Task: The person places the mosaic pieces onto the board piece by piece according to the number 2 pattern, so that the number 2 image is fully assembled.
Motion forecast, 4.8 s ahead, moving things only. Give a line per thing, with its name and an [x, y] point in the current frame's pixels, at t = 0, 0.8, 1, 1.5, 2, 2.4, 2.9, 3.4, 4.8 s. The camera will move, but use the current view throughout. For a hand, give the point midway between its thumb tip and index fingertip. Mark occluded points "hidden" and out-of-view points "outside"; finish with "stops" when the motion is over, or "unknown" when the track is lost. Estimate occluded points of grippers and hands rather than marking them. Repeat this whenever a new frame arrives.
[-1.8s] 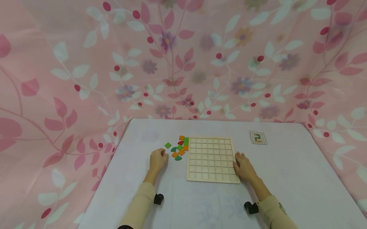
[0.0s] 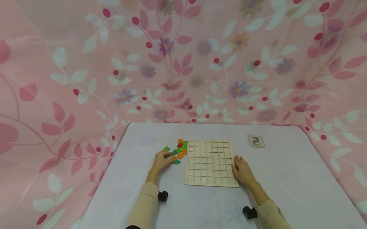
dark green quarter-circle tile: [175, 152] [175, 151] [175, 151] [174, 152] [167, 156] [167, 156] [174, 153] stops

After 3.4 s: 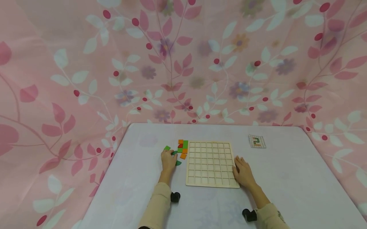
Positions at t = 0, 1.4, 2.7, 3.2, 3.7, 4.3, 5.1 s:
dark green quarter-circle tile: [175, 153] [174, 155] [191, 151] [201, 152] [210, 154] [214, 152] [215, 152]
left hand: [174, 154] [172, 157] [189, 153] [199, 154] [208, 155] [214, 154] [214, 154]

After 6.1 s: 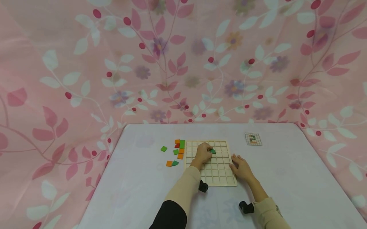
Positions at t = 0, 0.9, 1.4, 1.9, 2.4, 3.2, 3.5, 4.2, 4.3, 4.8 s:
left hand: [211, 151] [211, 149] [212, 148] [213, 149] [210, 149] [199, 151] [181, 154] [161, 150] stops

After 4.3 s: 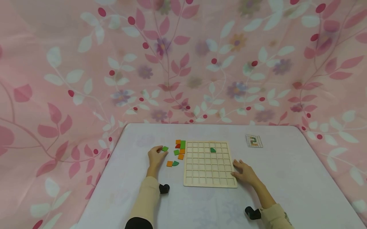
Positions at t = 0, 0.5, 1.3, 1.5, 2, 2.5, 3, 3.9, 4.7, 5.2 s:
light green square tile: [165, 149] [166, 148] [196, 150] [201, 150] [205, 151] [206, 151] stops
left hand: [163, 150] [164, 150] [193, 151] [198, 151] [203, 152] [204, 152] [204, 152] stops

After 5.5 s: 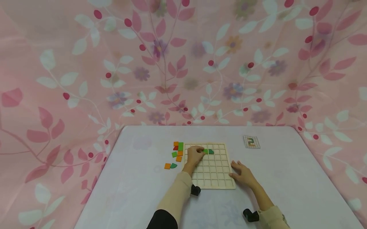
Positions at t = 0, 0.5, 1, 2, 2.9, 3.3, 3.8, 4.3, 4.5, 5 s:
orange square tile: [176, 144] [176, 144] [176, 144] [176, 144] [176, 142] [175, 145] [175, 146] [183, 149] [187, 151] [197, 151]
left hand: [203, 151] [200, 149] [178, 150] [180, 152] [174, 146] [176, 145] [174, 147] [183, 150] [186, 151] [197, 152]

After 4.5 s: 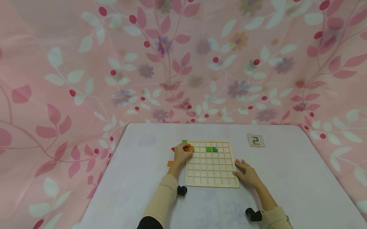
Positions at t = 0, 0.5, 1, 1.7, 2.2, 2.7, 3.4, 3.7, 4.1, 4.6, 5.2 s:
orange square tile: [191, 149] [201, 149] stops
left hand: [190, 149] [200, 150] [202, 151] [202, 150] [187, 153] [170, 162] [170, 166] [178, 163] [178, 162] [176, 166] [177, 168]

